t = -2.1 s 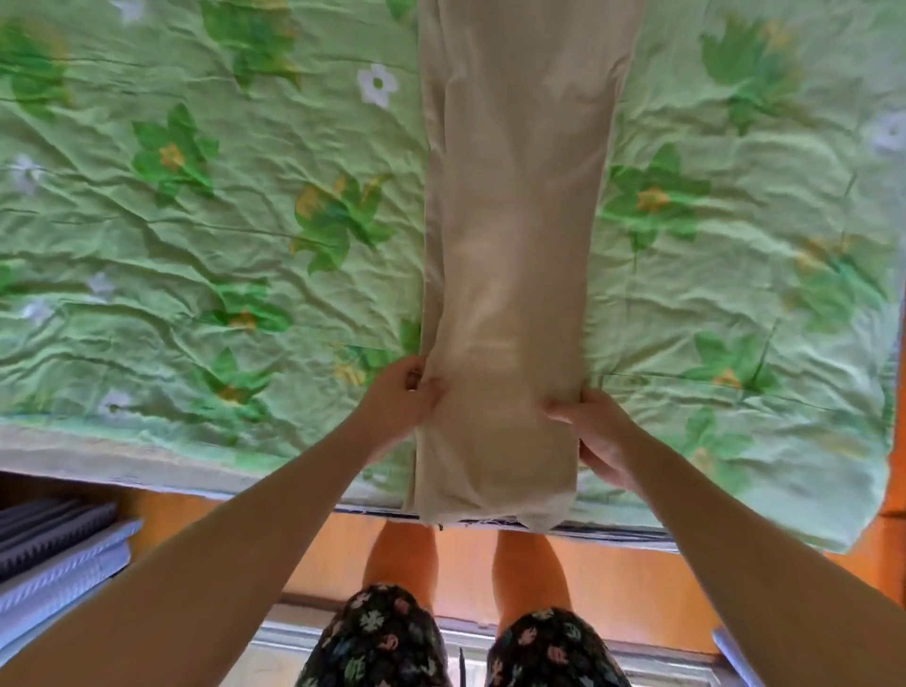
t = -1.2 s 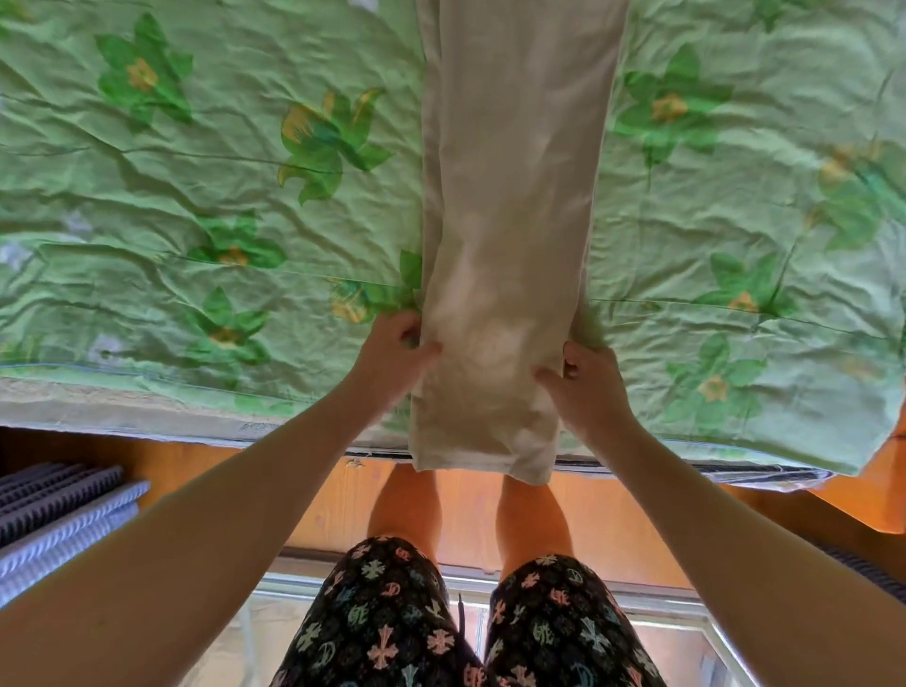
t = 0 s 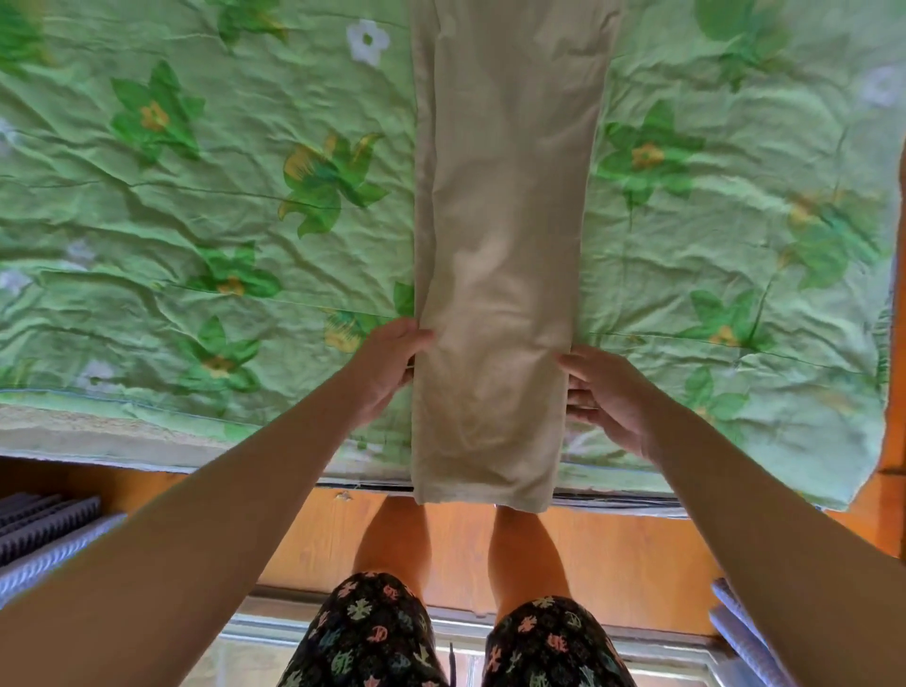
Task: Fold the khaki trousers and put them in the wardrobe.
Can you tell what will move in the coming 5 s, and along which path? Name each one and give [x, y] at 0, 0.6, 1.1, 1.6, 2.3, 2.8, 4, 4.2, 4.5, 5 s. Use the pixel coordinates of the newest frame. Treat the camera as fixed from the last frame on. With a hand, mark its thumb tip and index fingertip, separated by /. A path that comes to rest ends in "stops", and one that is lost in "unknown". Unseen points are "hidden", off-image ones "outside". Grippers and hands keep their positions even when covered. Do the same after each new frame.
khaki trousers: [503, 227] [506, 132] [508, 62] [511, 43] [512, 25] [514, 10] [504, 148] [503, 183] [504, 204] [501, 234]
left hand: [435, 337]/[445, 337] [444, 207]/[452, 206] [434, 66]/[448, 77] [410, 14]/[423, 28] outside outside [433, 294]/[432, 282] [440, 345]/[445, 335] [422, 389]/[423, 389] [394, 412]/[420, 366]
right hand: [550, 359]/[539, 358] [560, 199]/[546, 190] [573, 80]/[562, 85] [581, 48]/[572, 41] outside outside [550, 292]/[548, 298] [539, 360]/[543, 360] [561, 399]/[561, 403] [573, 447]/[553, 396]

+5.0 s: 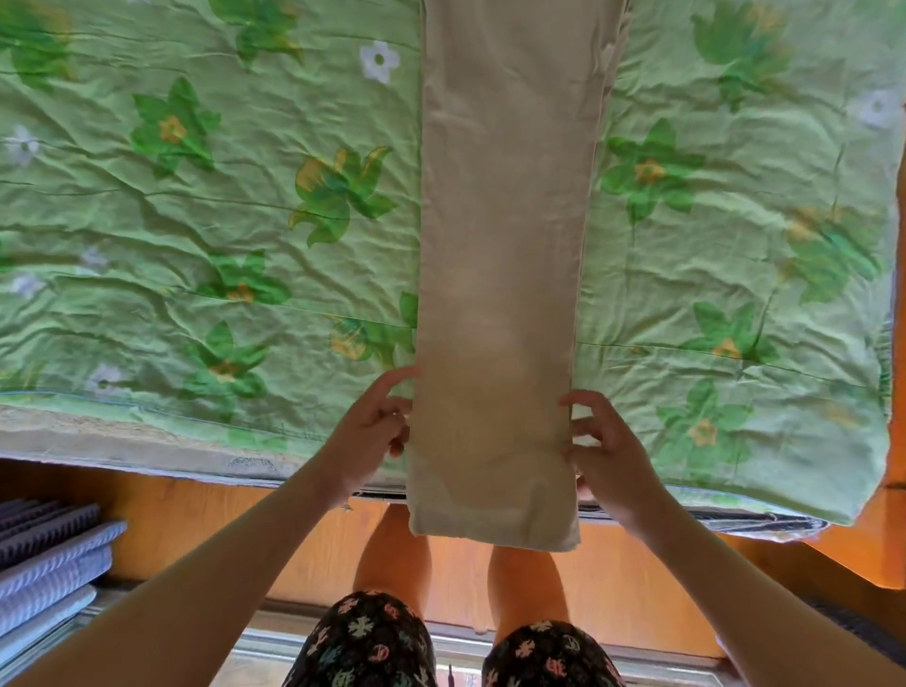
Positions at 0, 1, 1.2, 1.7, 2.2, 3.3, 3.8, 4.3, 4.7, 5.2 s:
khaki trousers: [505, 248] [512, 112] [516, 160] [521, 177] [526, 129] [518, 191] [517, 175] [521, 161] [522, 174] [522, 166]
left hand: [397, 422]/[424, 376] [439, 272]/[447, 264] [440, 337]/[450, 326] [427, 305]/[433, 282] [442, 276]/[444, 280] [440, 227]/[441, 218] [497, 180]/[501, 111] [504, 185]/[497, 124] [505, 185]/[499, 120] [499, 182]/[495, 111]
right hand: [576, 459]/[556, 408] [543, 262]/[538, 258] [538, 341]/[536, 343] [543, 317]/[531, 311] [558, 268]/[552, 278] [554, 231]/[547, 236] [525, 211]/[538, 147] [626, 176]/[650, 164] [637, 165]/[643, 153] [570, 157]/[609, 108]

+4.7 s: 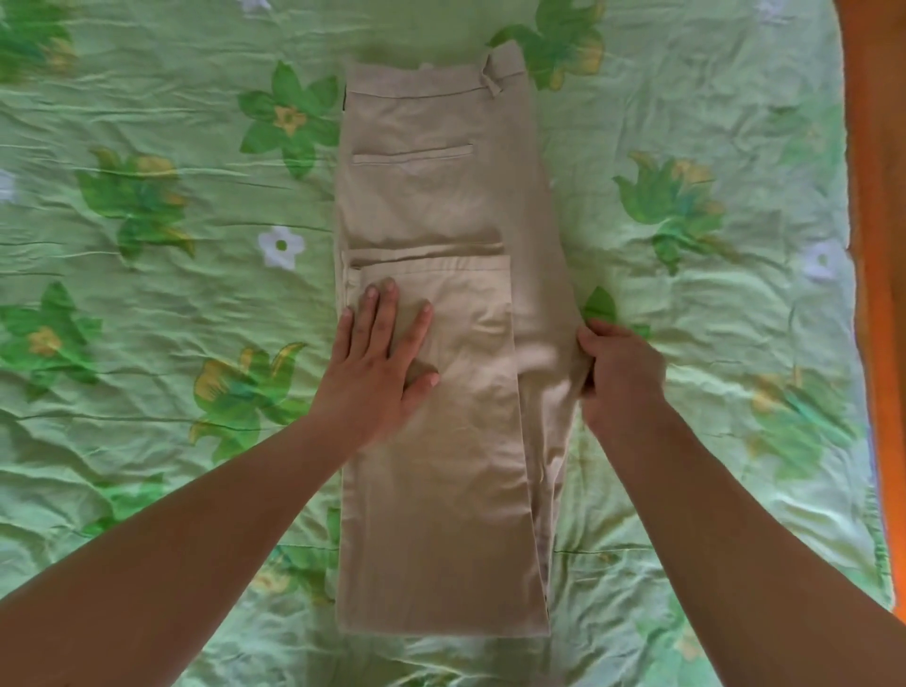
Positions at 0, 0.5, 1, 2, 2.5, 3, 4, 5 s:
khaki trousers: [453, 347] [449, 349] [446, 338] [449, 339] [448, 379] [446, 425] [452, 384] [454, 390]
left hand: [434, 369]/[419, 300] [426, 365]/[413, 293] [369, 288]/[358, 248] [361, 449]/[346, 416] [366, 555]/[352, 530] [355, 529]/[325, 469] [366, 210]/[363, 205] [389, 502]/[379, 438]
right hand: [576, 337]/[581, 322] [500, 340]/[538, 274] [481, 282]/[483, 276] [556, 399]/[560, 397] [525, 533]/[537, 543] [528, 512]/[556, 446] [502, 212]/[505, 224] [471, 526]/[477, 448]

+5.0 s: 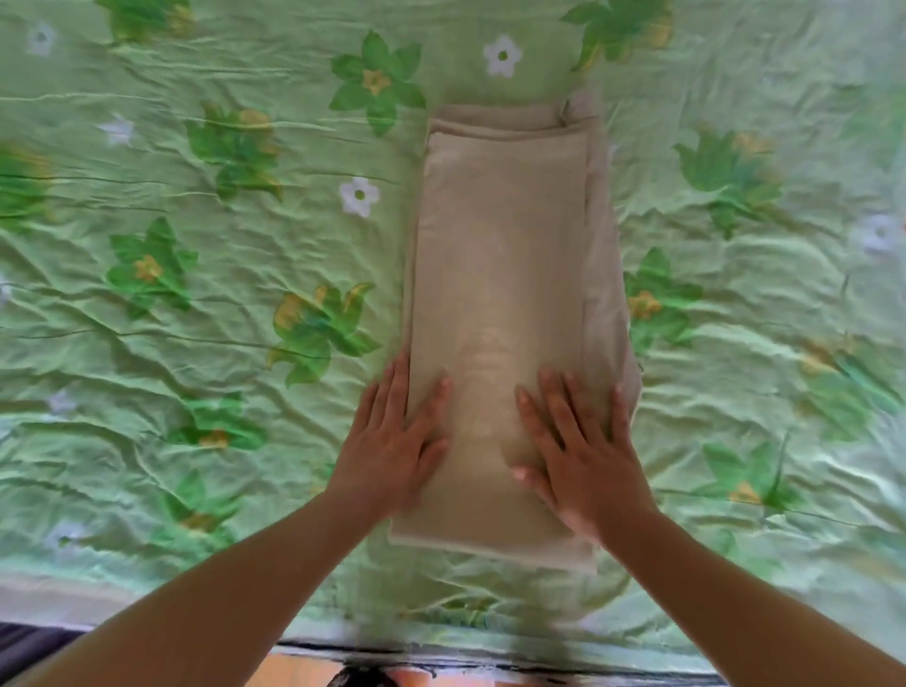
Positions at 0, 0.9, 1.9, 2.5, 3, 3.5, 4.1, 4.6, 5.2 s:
khaki trousers: [510, 340] [512, 347] [514, 261] [516, 314] [511, 297] [509, 289] [509, 289] [509, 289] [511, 314]
left hand: [444, 436]/[437, 379] [394, 473]/[420, 451] [425, 305]/[432, 298] [408, 312]/[414, 311] [412, 265]/[417, 264] [465, 215]/[451, 148] [465, 335]/[450, 277] [456, 357]/[437, 300] [479, 232]/[465, 190]
right hand: [519, 465]/[528, 396] [604, 507]/[560, 461] [570, 345]/[572, 332] [597, 344]/[596, 309] [589, 284]/[595, 234] [528, 202]/[549, 143] [519, 332]/[534, 270] [527, 359]/[543, 291] [514, 232]/[536, 187]

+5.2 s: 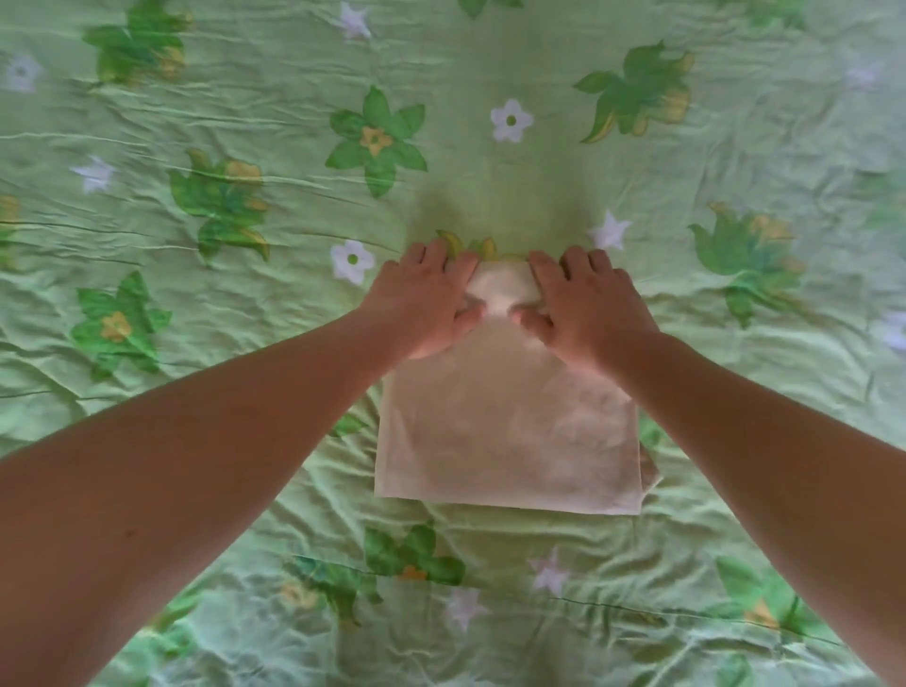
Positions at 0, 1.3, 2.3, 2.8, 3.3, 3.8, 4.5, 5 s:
khaki trousers: [510, 390] [528, 415] [525, 403] [535, 463] hidden hidden hidden hidden
left hand: [479, 303]/[466, 255] [491, 434]/[468, 359] [456, 419]/[435, 357] [447, 476]/[453, 386] unknown
right hand: [517, 306]/[542, 257] [514, 442]/[537, 369] [565, 413]/[611, 367] [596, 489]/[597, 415] unknown

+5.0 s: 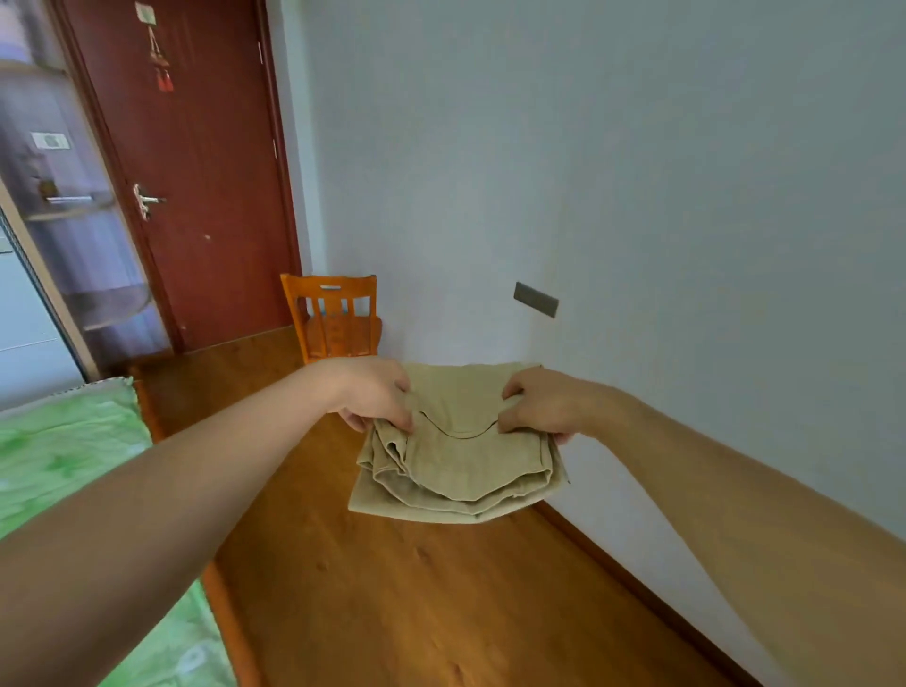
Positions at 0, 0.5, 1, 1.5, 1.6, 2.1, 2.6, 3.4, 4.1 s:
khaki trousers: [462, 442] [364, 313] [303, 264] [239, 228] [225, 228] [130, 220] [56, 225] outside outside
left hand: [415, 426]/[411, 392] [330, 304]/[321, 296] [277, 262]/[264, 257] [220, 227]/[203, 229] [204, 230]/[191, 226] [105, 220]/[89, 222] [39, 223]/[12, 226] outside outside
right hand: [496, 422]/[502, 401] [383, 293]/[384, 285] [317, 247]/[312, 241] [251, 217]/[240, 215] [235, 217]/[224, 215] [139, 208]/[127, 207] [59, 217]/[41, 218] outside outside

